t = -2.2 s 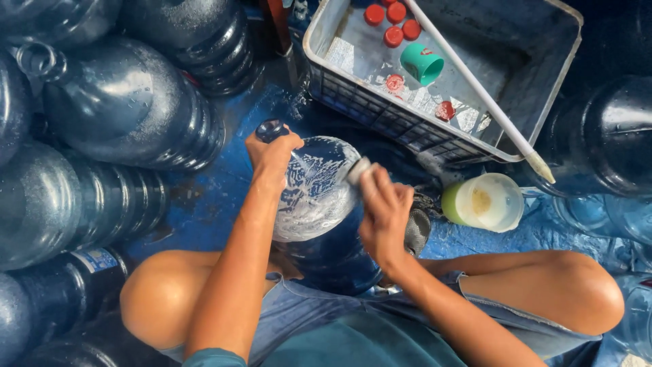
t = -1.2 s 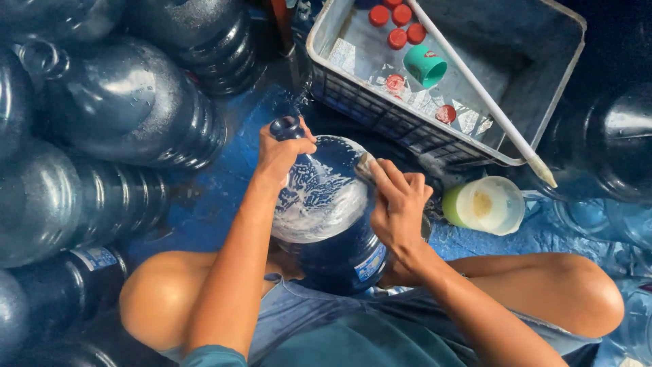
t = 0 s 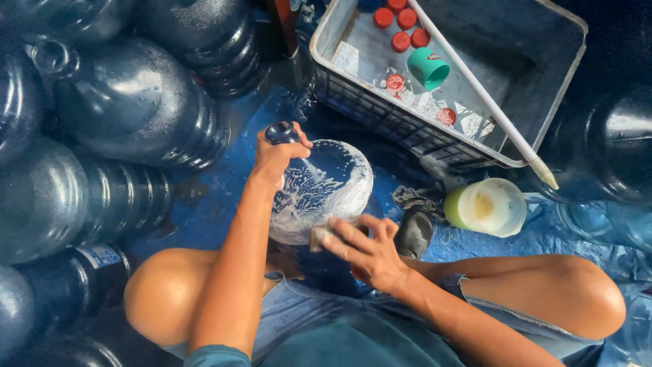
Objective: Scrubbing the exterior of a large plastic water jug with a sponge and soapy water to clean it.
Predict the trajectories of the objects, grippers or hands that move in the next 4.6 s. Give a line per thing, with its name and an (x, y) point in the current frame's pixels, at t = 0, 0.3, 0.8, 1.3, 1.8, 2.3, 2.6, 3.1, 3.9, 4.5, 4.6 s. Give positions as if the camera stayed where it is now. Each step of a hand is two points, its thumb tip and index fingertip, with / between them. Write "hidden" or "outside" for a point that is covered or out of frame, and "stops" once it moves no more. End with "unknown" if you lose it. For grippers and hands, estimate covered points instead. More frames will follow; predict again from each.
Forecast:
small scrubbing sponge: (321, 239) (362, 180) (339, 197) (359, 179) (331, 163) (352, 169) (365, 170) (336, 221) (354, 174) (340, 201) (369, 166)
left hand: (307, 154)/(300, 140) (313, 169)/(307, 145) (331, 176)/(326, 153) (337, 168)/(329, 151) (338, 137)/(325, 121) (304, 132)/(284, 126) (302, 140)/(285, 133) (296, 142)/(280, 134) (329, 172)/(320, 148) (329, 179)/(326, 138) (335, 168)/(328, 137)
right hand: (348, 253)/(321, 236) (379, 207)/(363, 176) (370, 221)/(338, 188) (376, 215)/(356, 173) (331, 193)/(332, 154) (372, 204)/(351, 164) (374, 199)/(368, 166) (354, 236)/(333, 217) (387, 207)/(352, 169) (371, 231)/(339, 194) (386, 194)/(370, 159)

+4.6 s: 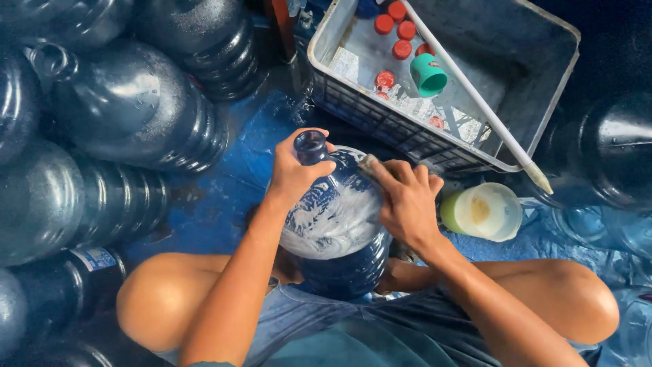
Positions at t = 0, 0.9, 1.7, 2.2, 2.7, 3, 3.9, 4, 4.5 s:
large blue soapy water jug: (330, 216) (326, 210) (336, 177) (329, 184) (326, 194) (326, 193) (326, 181) stops
small scrubbing sponge: (369, 166) (370, 166) (479, 202) (441, 173) (368, 166) (364, 163) (354, 188) (373, 164) (360, 152)
left hand: (335, 169)/(327, 137) (305, 146)/(288, 137) (302, 158)/(283, 143) (272, 160)/(257, 153) (269, 171)/(253, 166) (269, 168)/(254, 164) (263, 149)/(249, 149) (265, 151)/(251, 152) (271, 149)/(259, 148)
right hand: (385, 194)/(369, 159) (392, 194)/(371, 163) (477, 191)/(478, 195) (444, 189)/(450, 171) (366, 189)/(369, 163) (364, 183)/(365, 157) (350, 206)/(357, 171) (369, 183)/(377, 156) (355, 172)/(361, 145)

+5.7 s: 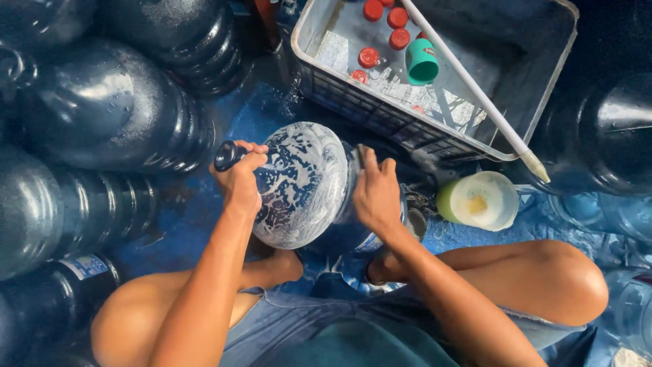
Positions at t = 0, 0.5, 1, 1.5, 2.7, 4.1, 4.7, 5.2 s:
small scrubbing sponge: (364, 156) (363, 162) (349, 195) (349, 180) (365, 176) (345, 192) (350, 203) (345, 196)
left hand: (265, 158)/(252, 151) (249, 149)/(234, 151) (245, 145)/(227, 148) (259, 152)/(241, 153) (262, 153)/(250, 146) (253, 144)/(230, 139) (247, 149)/(212, 158) (254, 146)/(227, 151)
right hand: (361, 172)/(368, 148) (357, 180)/(368, 155) (337, 215)/(351, 185) (341, 199)/(351, 170) (364, 192)/(371, 169) (333, 213)/(349, 182) (339, 227)/(353, 195) (331, 218)/(349, 187)

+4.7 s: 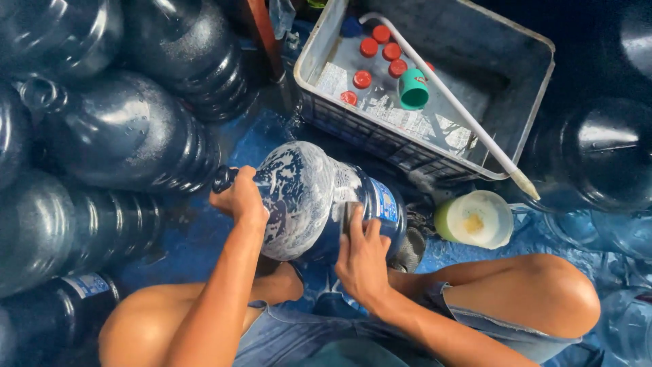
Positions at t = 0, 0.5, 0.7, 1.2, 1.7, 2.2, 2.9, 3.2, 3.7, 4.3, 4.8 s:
small scrubbing sponge: (351, 214) (347, 207) (356, 185) (340, 217) (376, 194) (366, 181) (365, 178) (363, 203) (362, 201) (369, 204) (344, 214)
left hand: (253, 163)/(220, 172) (260, 160)/(234, 165) (263, 163)/(240, 165) (251, 162)/(225, 166) (267, 163)/(253, 162) (260, 165)/(241, 165) (257, 163)/(232, 164) (251, 163)/(217, 181) (272, 175)/(254, 168) (259, 172)/(243, 170) (259, 172)/(242, 167)
right hand: (341, 237)/(355, 206) (334, 228)/(351, 198) (345, 203)/(359, 177) (334, 239)/(344, 208) (369, 207)/(378, 188) (361, 191)/(369, 176) (362, 194)/(369, 173) (358, 222)/(367, 194) (353, 221)/(364, 191) (360, 220)/(372, 195) (340, 235)/(345, 203)

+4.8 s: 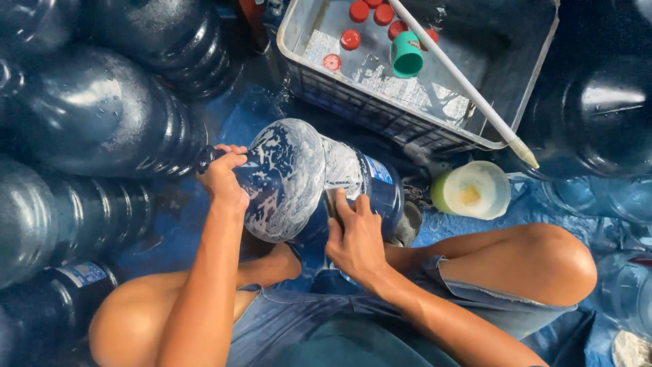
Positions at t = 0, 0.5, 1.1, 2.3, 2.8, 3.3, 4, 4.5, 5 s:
large blue soapy water jug: (309, 185) (308, 184) (305, 194) (319, 202) (314, 201) (313, 202) (311, 192) (306, 192) (306, 197)
small scrubbing sponge: (334, 201) (361, 199) (339, 195) (360, 162) (341, 170) (334, 144) (350, 163) (334, 147) (346, 160)
left hand: (244, 160)/(226, 155) (245, 159)/(227, 157) (250, 148)/(229, 144) (268, 154)/(253, 145) (251, 151)/(227, 150) (261, 159)/(243, 154) (262, 178)/(244, 156) (253, 155)/(232, 154) (262, 158)/(242, 152)
right hand: (330, 222)/(335, 189) (358, 217)/(365, 189) (333, 214)/(341, 184) (360, 171)/(361, 160) (333, 183)/(339, 169) (335, 147)/(335, 162) (349, 184)/(355, 154) (333, 160)/(336, 142) (347, 173)/(350, 152)

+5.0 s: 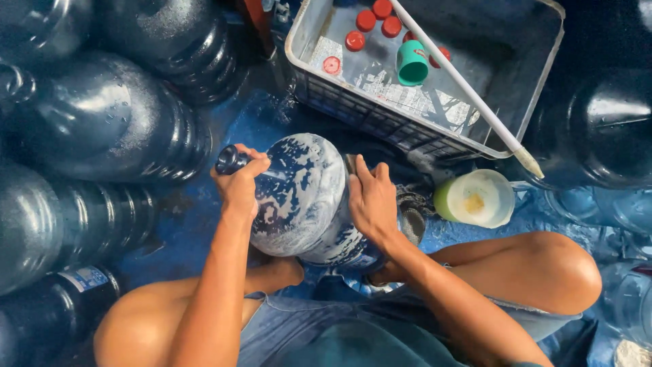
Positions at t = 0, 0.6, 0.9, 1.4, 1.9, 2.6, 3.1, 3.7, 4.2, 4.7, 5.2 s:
small scrubbing sponge: (352, 164) (348, 193) (346, 204) (352, 173) (336, 200) (347, 185) (356, 173) (355, 163) (359, 181) (365, 180) (319, 206)
left hand: (269, 161)/(249, 155) (266, 166)/(246, 156) (265, 162)/(246, 153) (267, 169)/(247, 154) (261, 149)/(233, 137) (261, 157)/(240, 152) (268, 156)/(251, 157) (278, 165)/(260, 156) (278, 165)/(260, 153) (271, 165)/(253, 153) (269, 161)/(250, 150)
right hand: (354, 177)/(357, 156) (354, 211)/(352, 180) (348, 221)/(350, 194) (355, 194)/(354, 164) (338, 216)/(335, 191) (351, 204)/(350, 177) (349, 186)/(355, 173) (359, 170)/(356, 171) (359, 204)/(364, 173) (367, 200)/(369, 172) (333, 222)/(317, 200)

